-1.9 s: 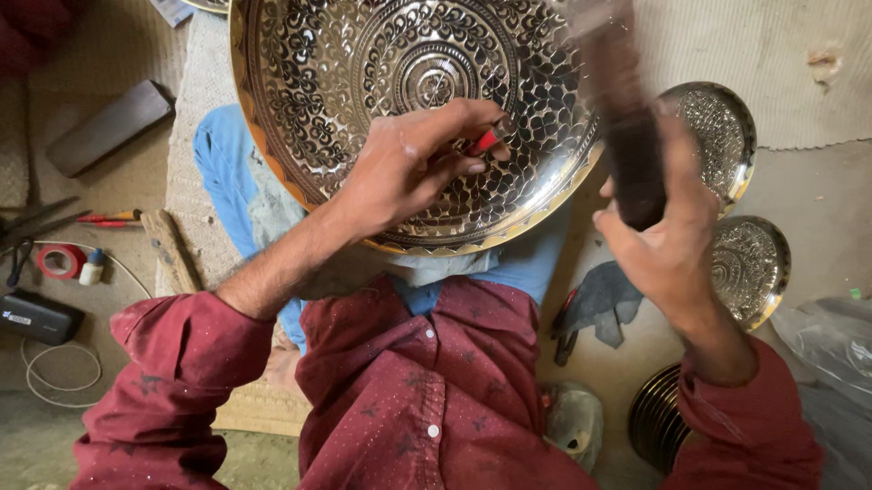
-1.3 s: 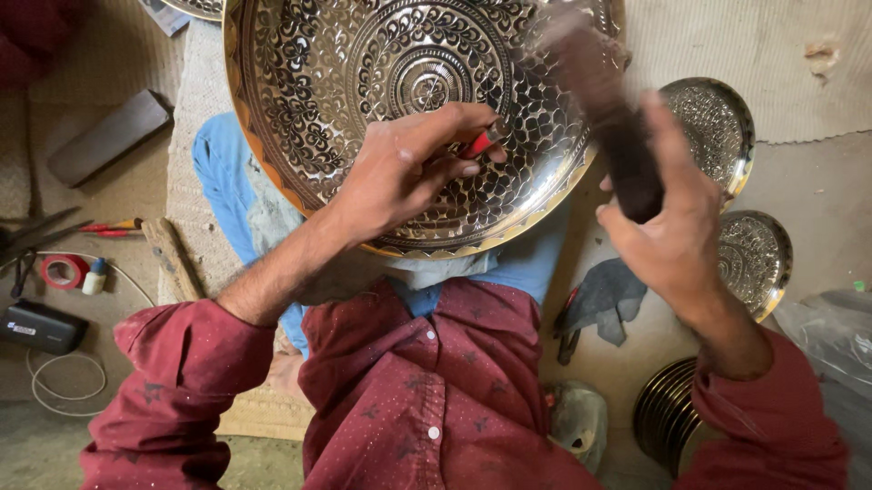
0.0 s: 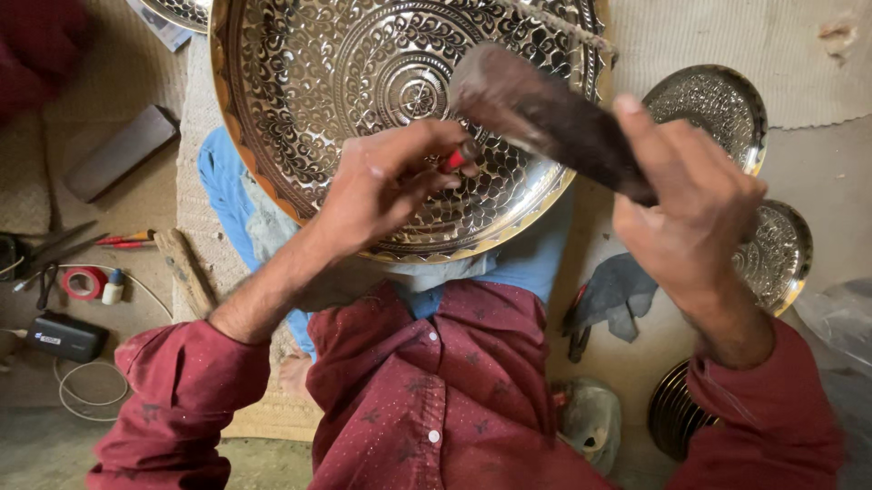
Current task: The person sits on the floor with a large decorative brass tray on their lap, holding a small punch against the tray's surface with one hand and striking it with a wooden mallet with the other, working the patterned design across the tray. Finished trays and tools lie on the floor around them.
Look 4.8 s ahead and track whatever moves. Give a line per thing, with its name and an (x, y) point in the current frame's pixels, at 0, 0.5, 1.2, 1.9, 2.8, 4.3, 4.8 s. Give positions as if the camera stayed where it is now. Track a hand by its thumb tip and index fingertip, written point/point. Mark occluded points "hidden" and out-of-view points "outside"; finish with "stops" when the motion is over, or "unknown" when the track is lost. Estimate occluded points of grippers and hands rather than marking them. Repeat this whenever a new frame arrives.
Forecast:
dark wooden mallet: (565, 132) (597, 132) (554, 153) (598, 127) (551, 156) (535, 165) (567, 127)
small red-taped metal punch: (454, 159) (450, 155) (451, 156) (455, 156) (407, 159) (421, 175) (428, 175)
left hand: (449, 161)/(462, 136) (445, 170)/(454, 133) (452, 172)/(456, 140) (442, 170)/(461, 138) (419, 176)/(404, 138) (421, 192)/(426, 159) (423, 192)/(429, 159)
right hand: (627, 147)/(639, 94) (587, 200)/(597, 123) (592, 202)/(611, 120) (602, 196)/(600, 115) (597, 194)/(597, 121) (588, 197)/(568, 117) (593, 200)/(577, 124)

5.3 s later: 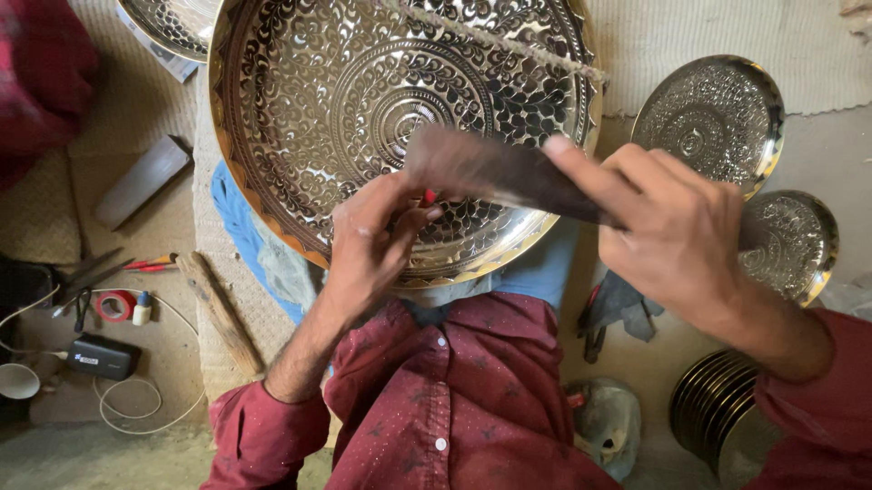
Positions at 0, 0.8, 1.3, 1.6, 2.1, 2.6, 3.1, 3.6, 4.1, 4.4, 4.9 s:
dark wooden mallet: (545, 182) (541, 184) (550, 191) (550, 194) (530, 159) (513, 179) (519, 173) (546, 126) (540, 168) (635, 271) (684, 304)
small red-taped metal punch: (429, 197) (382, 202) (405, 218) (407, 214) (410, 206) (413, 209) (415, 211) (407, 203) (355, 190) (433, 187) (486, 227)
left hand: (430, 211)/(432, 182) (402, 214)/(373, 183) (415, 221)/(399, 188) (415, 223)/(401, 190) (415, 222)/(410, 188) (413, 221)/(410, 190) (415, 222)/(415, 191) (411, 218)/(406, 186) (389, 204)/(353, 173) (433, 203)/(446, 160) (471, 240)/(519, 217)
right hand: (590, 199)/(575, 131) (612, 192)/(548, 149) (607, 176)/(533, 158) (596, 183)/(537, 143) (578, 196)/(548, 128) (592, 192)/(526, 150) (602, 185)/(530, 163) (579, 190)/(579, 102) (586, 222)/(573, 146) (549, 263)/(579, 243) (581, 315)/(641, 288)

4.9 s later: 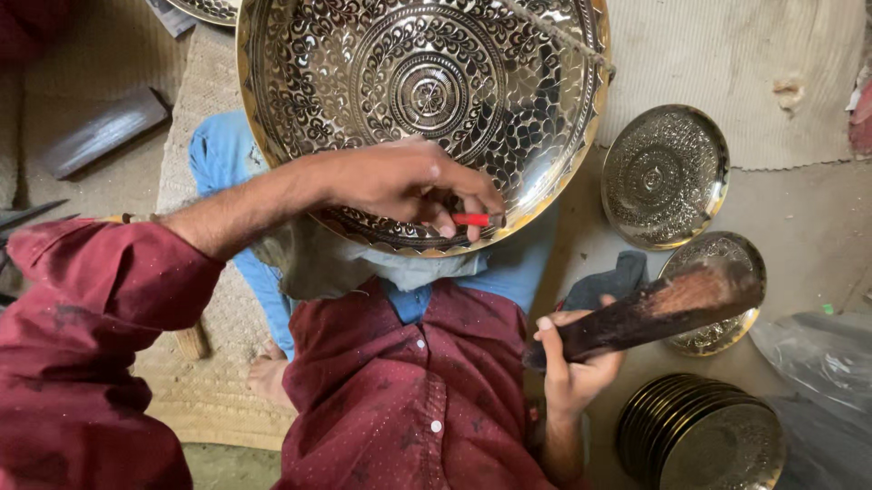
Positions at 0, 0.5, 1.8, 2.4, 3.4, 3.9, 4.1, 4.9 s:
dark wooden mallet: (643, 316) (573, 283) (546, 249) (545, 254) (686, 303) (546, 236) (544, 228) (557, 229)
left hand: (456, 231)/(505, 213) (427, 224)/(497, 225) (438, 220)/(505, 202) (431, 217)/(505, 207) (434, 222)/(506, 207) (458, 224)/(506, 192) stops
right hand: (549, 321)/(605, 300) (535, 307)/(581, 293) (551, 294)/(607, 245) (551, 296)/(604, 251) (560, 289)/(671, 281) (546, 282)/(609, 239) (546, 277)/(610, 220) (558, 271)/(606, 211)

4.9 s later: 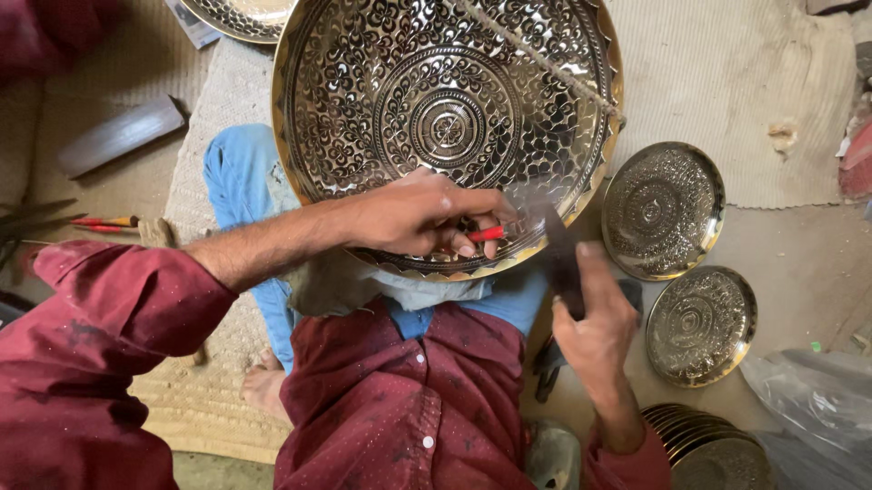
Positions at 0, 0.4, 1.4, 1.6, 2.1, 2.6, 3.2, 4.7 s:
dark wooden mallet: (559, 256) (613, 248) (586, 277) (623, 244) (630, 203) (605, 190) (594, 202) (646, 318)
small red-taped metal punch: (485, 234) (487, 235) (470, 213) (471, 218) (465, 214) (469, 217) (472, 215) (485, 209)
left hand: (468, 247)/(516, 217) (467, 246)/(514, 219) (463, 233)/(488, 192) (461, 238)/(489, 199) (460, 234)/(479, 194) (460, 233)/(481, 192) (459, 228)/(487, 192) (475, 229)/(504, 193)
right hand: (558, 297)/(608, 242) (557, 301)/(608, 244) (523, 281)/(578, 262) (550, 282)/(630, 250) (572, 266)/(607, 230) (566, 270)/(610, 191) (566, 275)/(606, 199) (551, 299)/(594, 290)

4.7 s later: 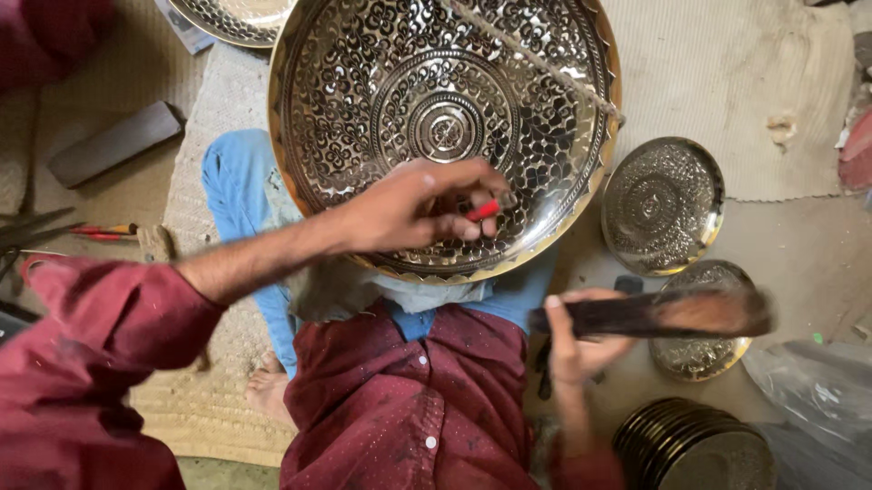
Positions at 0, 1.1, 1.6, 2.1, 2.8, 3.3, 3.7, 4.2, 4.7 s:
dark wooden mallet: (647, 314) (549, 308) (552, 299) (609, 307) (575, 298) (594, 294) (597, 307) (658, 374) (635, 327)
small red-taped metal punch: (484, 210) (474, 268) (478, 262) (478, 263) (478, 263) (492, 234) (482, 248) (479, 263) (484, 255)
left hand: (474, 230)/(503, 194) (455, 275)/(510, 275) (456, 271)/(514, 262) (450, 265)/(510, 260) (454, 265)/(511, 260) (473, 248)/(522, 237) (464, 260)/(519, 236) (459, 273)/(517, 260) (454, 254)/(513, 247)
right hand: (552, 298)/(595, 288) (539, 351)/(570, 333) (548, 342)/(596, 314) (559, 342)/(602, 304) (555, 339)/(610, 292) (537, 327)/(591, 300) (534, 318)/(575, 306) (571, 329)/(635, 336) (563, 323)/(612, 306)

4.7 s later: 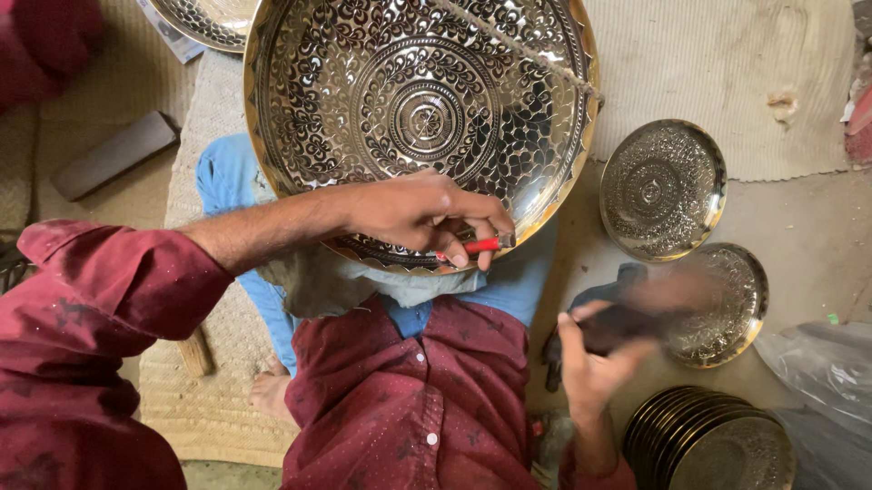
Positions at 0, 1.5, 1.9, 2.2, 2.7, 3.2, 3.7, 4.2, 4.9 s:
dark wooden mallet: (638, 313) (560, 270) (557, 267) (625, 300) (626, 271) (669, 287) (547, 234) (612, 213) (605, 223)
small red-taped metal punch: (478, 246) (481, 244) (480, 243) (482, 193) (474, 234) (475, 231) (477, 221) stops
left hand: (449, 247)/(507, 236) (448, 243)/(511, 232) (449, 241)/(511, 228) (477, 225)/(499, 176) (465, 255)/(505, 218) (464, 254)/(505, 213) (467, 246)/(497, 201) (468, 242)/(500, 196) (470, 239)/(501, 196)
right hand: (564, 312)/(613, 293) (563, 310)/(603, 271) (555, 313)/(606, 263) (544, 297)/(584, 285) (550, 294)/(595, 279) (572, 285)/(639, 269) (556, 281)/(596, 235) (561, 276)/(629, 204) (564, 274)/(594, 217)

